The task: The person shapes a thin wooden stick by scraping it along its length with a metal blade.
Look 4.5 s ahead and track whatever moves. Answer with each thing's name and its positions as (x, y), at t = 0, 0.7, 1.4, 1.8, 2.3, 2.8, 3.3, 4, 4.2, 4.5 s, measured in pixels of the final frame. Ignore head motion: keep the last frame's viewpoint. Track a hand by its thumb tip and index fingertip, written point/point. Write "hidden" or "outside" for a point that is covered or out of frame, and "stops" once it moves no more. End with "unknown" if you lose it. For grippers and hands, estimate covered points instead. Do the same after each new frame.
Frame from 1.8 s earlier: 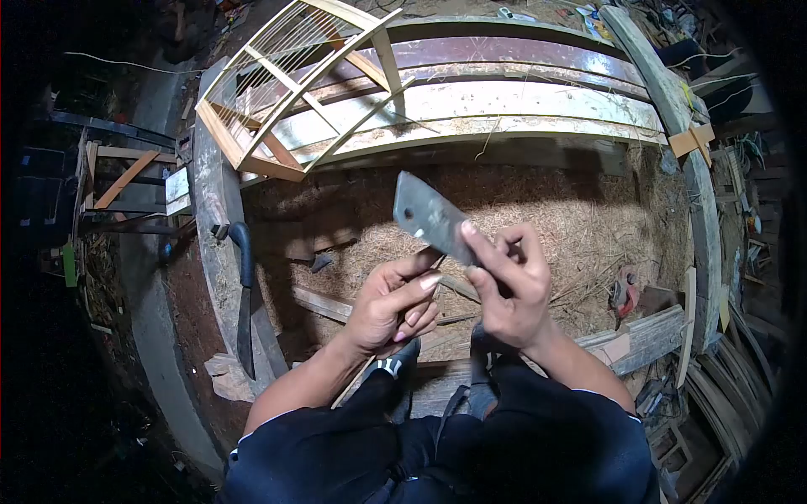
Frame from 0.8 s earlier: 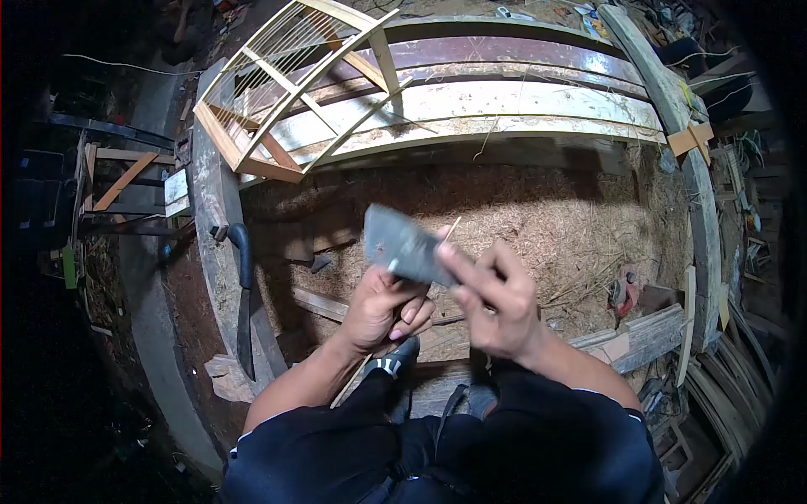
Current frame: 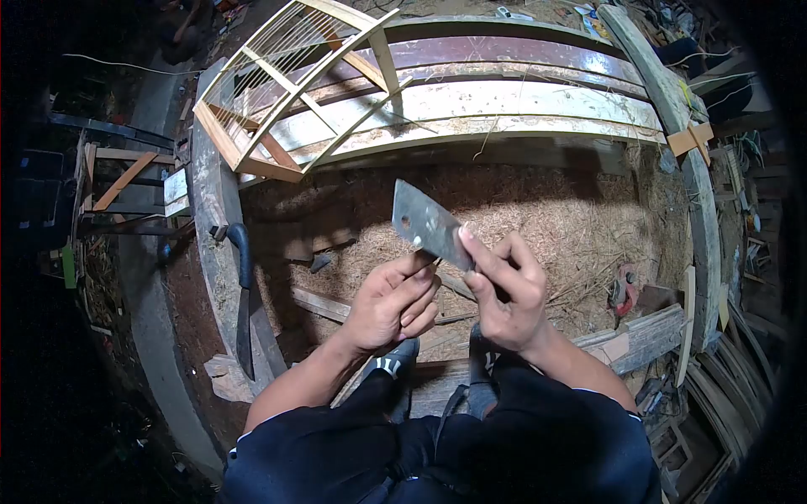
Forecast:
metal cleaver with a hole in its blade: (440, 231) (430, 242) (415, 268) (424, 246) (417, 264) (422, 248) (427, 253) (425, 249) (466, 209) (514, 202)
thin wooden stick: (435, 263) (463, 234) (452, 242) (458, 230) (451, 238) (455, 232) (457, 236) (456, 232) (446, 268) (444, 271)
left hand: (426, 270)/(442, 274) (435, 283)/(454, 247) (422, 272)/(445, 250) (421, 273)/(446, 245) (422, 280)/(445, 263) (423, 285)/(446, 262) (433, 283)/(454, 261) (422, 282)/(436, 285) (429, 280)/(454, 253) (431, 281)/(458, 248)
right hand: (464, 282)/(458, 239) (467, 280)/(460, 237) (455, 303)/(442, 260) (464, 277)/(460, 231) (454, 298)/(443, 254) (461, 287)/(455, 242) (467, 284)/(467, 238) (460, 289)/(454, 242) (485, 260)/(490, 213) (510, 255)/(520, 209)

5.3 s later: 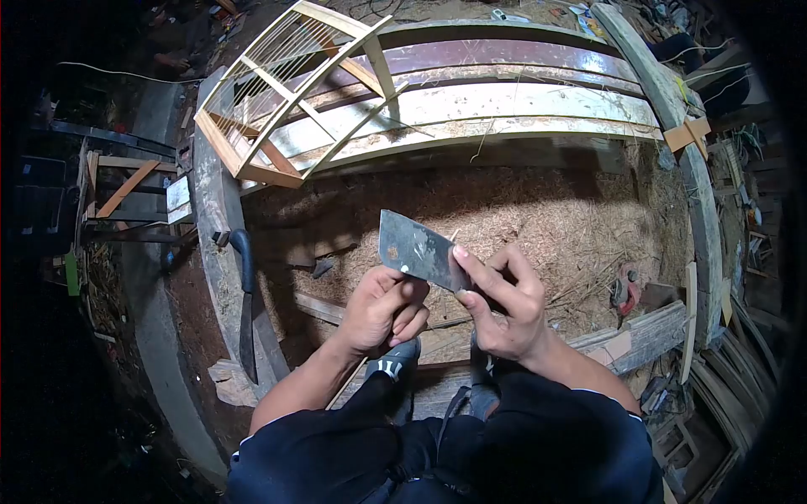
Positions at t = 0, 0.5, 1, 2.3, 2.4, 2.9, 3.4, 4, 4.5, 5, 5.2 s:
metal cleaver with a hole in its blade: (431, 255) (435, 256) (427, 254) (426, 258) (440, 239) (421, 266) (419, 266) (430, 245) (438, 260) (427, 265) (431, 256)
thin wooden stick: (454, 236) (346, 381) (448, 235) (453, 239) (429, 275) (446, 242) (444, 241) (345, 382) (457, 239) (450, 245) (456, 241)
left hand: (416, 278)/(417, 300) (414, 275)/(441, 253) (412, 270)/(436, 239) (419, 282)/(421, 296) (426, 284)/(445, 266) (412, 276)/(436, 275) (417, 279)/(427, 273) (418, 277)/(436, 277) (418, 271)/(432, 291) (423, 276)/(424, 293) (426, 275)/(430, 287)
right hand: (464, 295)/(461, 251) (471, 287)/(468, 243) (457, 294)/(452, 251) (460, 293)/(455, 248) (466, 285)/(470, 237) (459, 296)/(454, 254) (455, 293)/(454, 247) (462, 283)/(457, 242) (463, 297)/(463, 251) (449, 303)/(445, 256) (458, 290)/(458, 241)

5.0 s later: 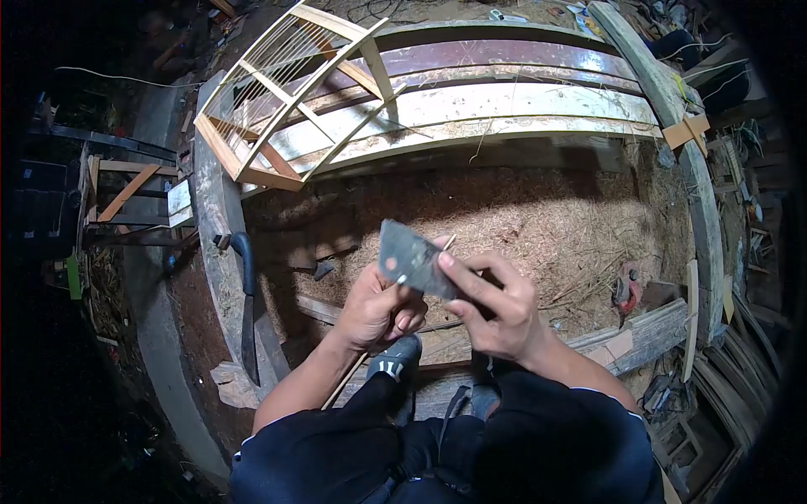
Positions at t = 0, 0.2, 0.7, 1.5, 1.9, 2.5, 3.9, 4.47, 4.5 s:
metal cleaver with a hole in its blade: (425, 266) (429, 257) (428, 256) (459, 248) (434, 265) (427, 260) (423, 269) (436, 249) (436, 250)
thin wooden stick: (448, 246) (453, 242) (452, 241) (435, 271) (447, 244) (446, 240) (445, 247) (347, 381) (347, 381)
left hand: (420, 276)/(422, 294) (424, 276)/(428, 288) (417, 281)/(420, 293) (427, 280)/(445, 258) (421, 277)/(427, 292) (413, 272)/(429, 285) (418, 280)/(435, 278) stops
right hand: (447, 303)/(442, 256) (456, 291)/(455, 242) (454, 297)/(447, 247) (466, 288)/(486, 230) (455, 298)/(462, 265) (451, 296)/(454, 269) (448, 295)/(455, 268) (449, 292)/(459, 263) (451, 288)/(462, 258)

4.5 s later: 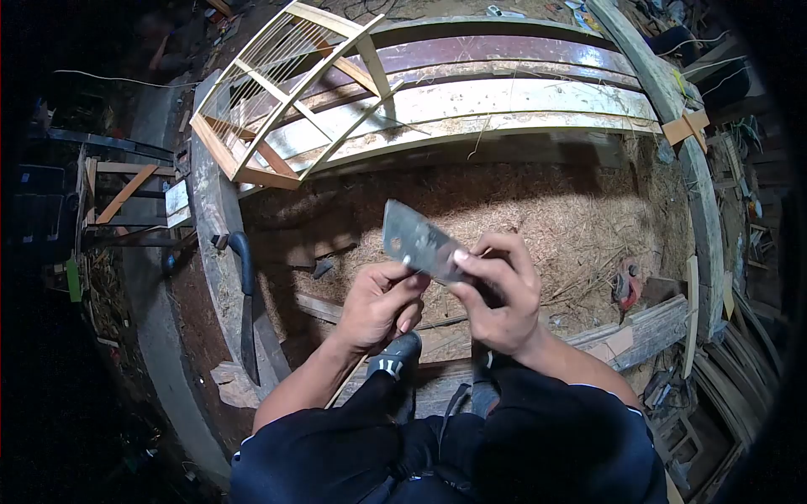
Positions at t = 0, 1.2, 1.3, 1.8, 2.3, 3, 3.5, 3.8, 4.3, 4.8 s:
metal cleaver with a hole in its blade: (434, 248) (423, 266) (431, 253) (426, 257) (425, 267) (443, 242) (420, 272) (422, 265) (435, 246) (419, 273)
thin wooden stick: (345, 382) (447, 245) (452, 242) (448, 242) (450, 246) (431, 274) (449, 249) (446, 245) (346, 383) (442, 248)
left hand: (416, 281)/(433, 279) (416, 284)/(425, 285) (414, 293)/(432, 289) (418, 287)/(419, 295) (419, 281)/(430, 284) (428, 278)/(435, 293) (423, 280)/(429, 287) (414, 281)/(421, 291) (417, 272)/(432, 276) (417, 272)/(428, 282)
right hand: (450, 287)/(461, 257) (445, 295)/(452, 266) (450, 291)/(458, 260) (446, 293)/(453, 264) (445, 300)/(453, 269) (456, 284)/(466, 255) (442, 303)/(450, 273) (445, 296)/(452, 267) (451, 285)/(462, 255) (448, 292)/(455, 265)

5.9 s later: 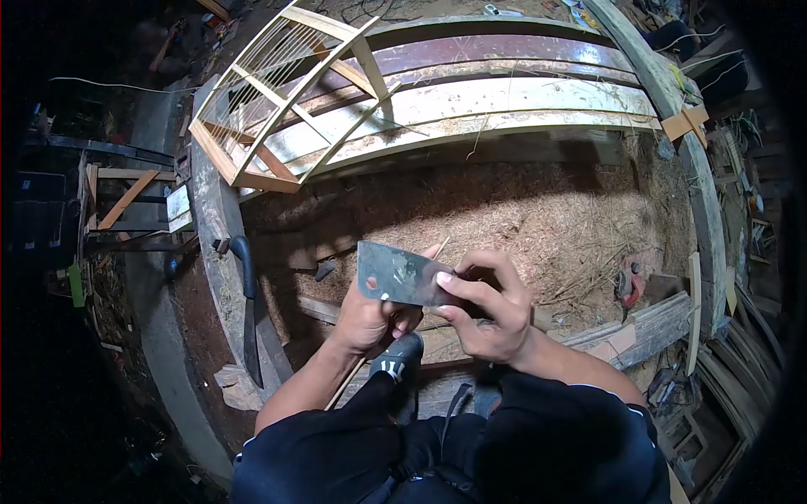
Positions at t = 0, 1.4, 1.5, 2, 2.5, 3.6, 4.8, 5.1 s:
metal cleaver with a hole in its blade: (414, 277) (437, 245) (416, 276) (420, 265) (417, 265) (418, 266) (507, 217) (495, 228)
thin wooden stick: (440, 249) (426, 272) (442, 250) (444, 245) (443, 243) (441, 245) (435, 261) (436, 262)
left hand: (409, 274)/(425, 262) (421, 277)/(430, 284) (419, 277)/(427, 279) (419, 278)/(431, 282) (420, 277)/(434, 249) (409, 286)/(432, 264) (428, 282)/(440, 246) (428, 285)/(440, 248)
right hand: (439, 307)/(445, 279) (450, 285)/(463, 254) (442, 301)/(447, 272) (441, 302)/(447, 276) (442, 300)/(445, 271) (438, 301)/(447, 268) (531, 226)/(500, 232) (517, 247)/(485, 231)

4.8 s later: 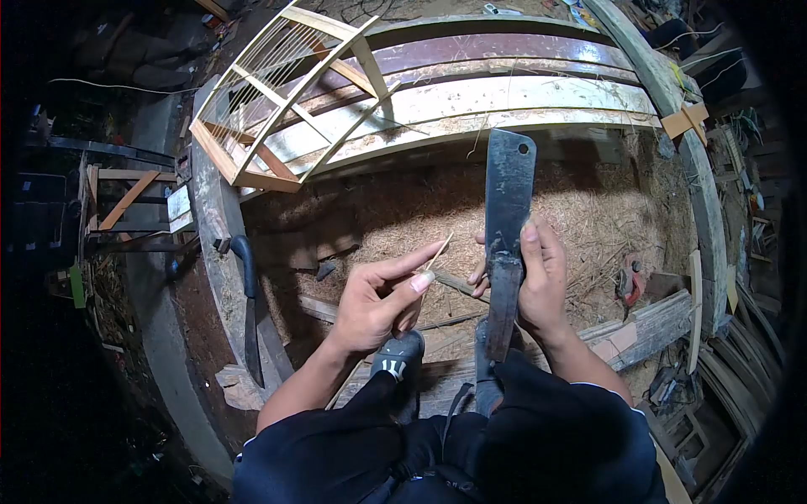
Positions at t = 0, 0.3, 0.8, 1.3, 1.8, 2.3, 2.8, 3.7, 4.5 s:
metal cleaver with a hole in its blade: (507, 214) (495, 225) (430, 259) (430, 238) (418, 256) (420, 264) (446, 136) (512, 82) (385, 247)
thin wooden stick: (435, 258) (436, 260) (455, 227) (359, 373) (356, 378) (449, 238) (435, 195) (409, 389) (413, 419)
left hand: (429, 279)/(440, 244) (429, 282)/(440, 246) (434, 271)/(435, 278) (418, 289)/(423, 261) (420, 288)/(425, 267) (418, 277)/(427, 278) (413, 220)/(434, 186) (487, 136)/(510, 158) (399, 278)/(415, 269)
right hand: (531, 223)/(500, 230) (517, 244)/(485, 228) (443, 303)/(451, 244) (445, 289)/(464, 242) (438, 295)/(456, 249) (439, 298)/(457, 257) (469, 194)/(495, 150) (564, 178)/(588, 107) (437, 281)/(438, 235)

